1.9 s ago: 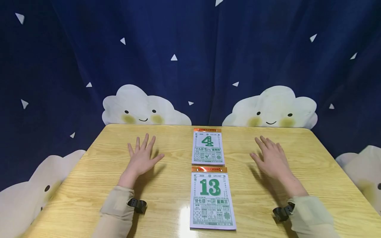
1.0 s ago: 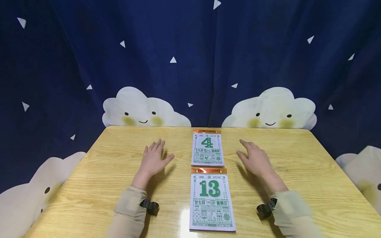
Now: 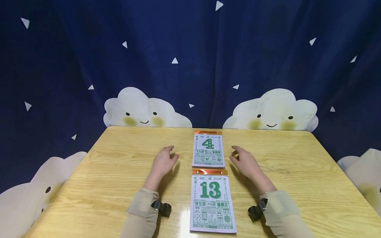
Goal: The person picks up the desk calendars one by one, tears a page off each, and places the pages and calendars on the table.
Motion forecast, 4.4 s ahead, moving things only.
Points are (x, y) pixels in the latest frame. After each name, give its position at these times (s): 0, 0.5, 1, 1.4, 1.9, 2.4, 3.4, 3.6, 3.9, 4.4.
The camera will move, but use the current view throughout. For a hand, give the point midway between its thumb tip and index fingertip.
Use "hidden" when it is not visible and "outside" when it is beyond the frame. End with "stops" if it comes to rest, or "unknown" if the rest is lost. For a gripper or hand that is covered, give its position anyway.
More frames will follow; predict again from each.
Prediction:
green and white tear-off calendar with red-gold top: (208, 149) (208, 149) (208, 149) (208, 149) (209, 149) (209, 149) (208, 145) (208, 145) (208, 143) (207, 138)
thin calendar page with green 4: (208, 151) (208, 151) (208, 151) (208, 150) (209, 150) (209, 150) (208, 147) (208, 147) (208, 145) (207, 140)
left hand: (178, 150) (184, 153) (192, 155) (195, 154) (194, 154) (195, 153) (195, 153) (194, 153) (194, 151) (192, 143)
right hand: (232, 151) (229, 154) (227, 154) (226, 154) (225, 156) (226, 155) (225, 152) (225, 152) (225, 151) (225, 146)

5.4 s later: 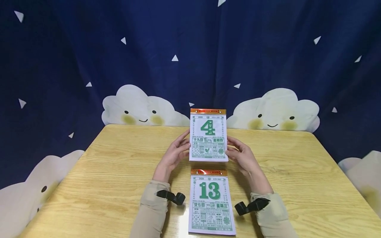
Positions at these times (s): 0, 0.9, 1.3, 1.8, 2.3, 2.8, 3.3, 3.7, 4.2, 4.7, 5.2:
thin calendar page with green 4: (208, 138) (207, 138) (206, 137) (206, 138) (206, 139) (206, 139) (206, 139) (204, 137) (206, 133) (214, 129) (220, 124)
right hand: (228, 144) (226, 145) (225, 142) (211, 154) (208, 160) (210, 159) (210, 158) (214, 155) (220, 143) (232, 135) (238, 126)

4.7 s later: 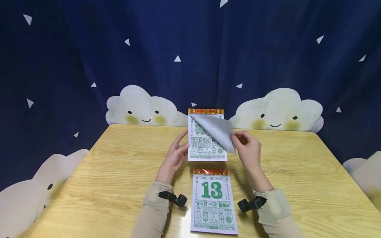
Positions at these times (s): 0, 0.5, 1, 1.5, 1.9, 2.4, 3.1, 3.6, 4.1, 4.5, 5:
thin calendar page with green 4: (215, 129) (221, 124) (223, 121) (224, 120) (225, 118) stops
right hand: (233, 135) (240, 125) (240, 121) (242, 119) (242, 116) stops

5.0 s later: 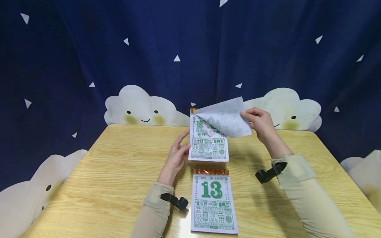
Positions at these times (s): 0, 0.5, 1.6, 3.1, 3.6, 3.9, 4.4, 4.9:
green and white tear-off calendar with red-gold top: (208, 135) (209, 135) (205, 133) (203, 133) (200, 132) (198, 132) (193, 130) (195, 134)
thin calendar page with green 4: (227, 117) (226, 118) (231, 110) (234, 109) (239, 106) (243, 104) (252, 103) (252, 108)
left hand: (191, 138) (192, 138) (188, 137) (187, 136) (184, 135) (183, 135) (178, 135) (179, 137)
right hand: (243, 113) (240, 113) (253, 107) (257, 107) (261, 107) (265, 106) (273, 106) (273, 110)

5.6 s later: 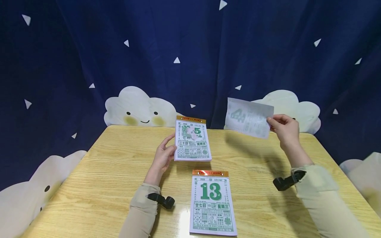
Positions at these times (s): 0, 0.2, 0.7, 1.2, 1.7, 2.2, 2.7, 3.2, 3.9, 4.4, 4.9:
green and white tear-off calendar with red-gold top: (192, 139) (191, 140) (191, 143) (191, 145) (190, 146) (191, 147) stops
thin calendar page with green 4: (249, 118) (248, 119) (246, 126) (247, 130) (246, 133) (240, 137) (234, 141) (233, 145) (233, 146) stops
left hand: (177, 141) (177, 141) (177, 142) (177, 144) (177, 144) (178, 144) (177, 145) (178, 146) (178, 150) stops
right hand: (270, 118) (268, 119) (265, 124) (262, 125) (257, 130) (249, 137) (243, 145) (239, 154) (234, 158) (233, 161) (233, 163)

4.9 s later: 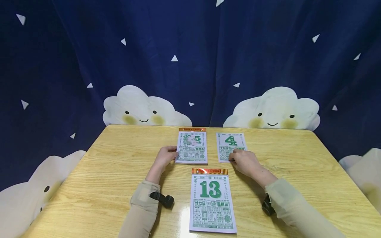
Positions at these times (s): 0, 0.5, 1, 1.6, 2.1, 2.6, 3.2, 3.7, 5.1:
tear-off calendar with green 13: (212, 200) (212, 200) (212, 200) (212, 200) (212, 200) (212, 200) (211, 200) (211, 188) (210, 168)
left hand: (179, 150) (179, 149) (182, 153) (185, 161) (190, 169) (193, 174) (192, 175) (192, 166) (192, 157)
right hand: (232, 161) (232, 161) (229, 161) (228, 163) (229, 171) (228, 176) (228, 175) (228, 166) (229, 157)

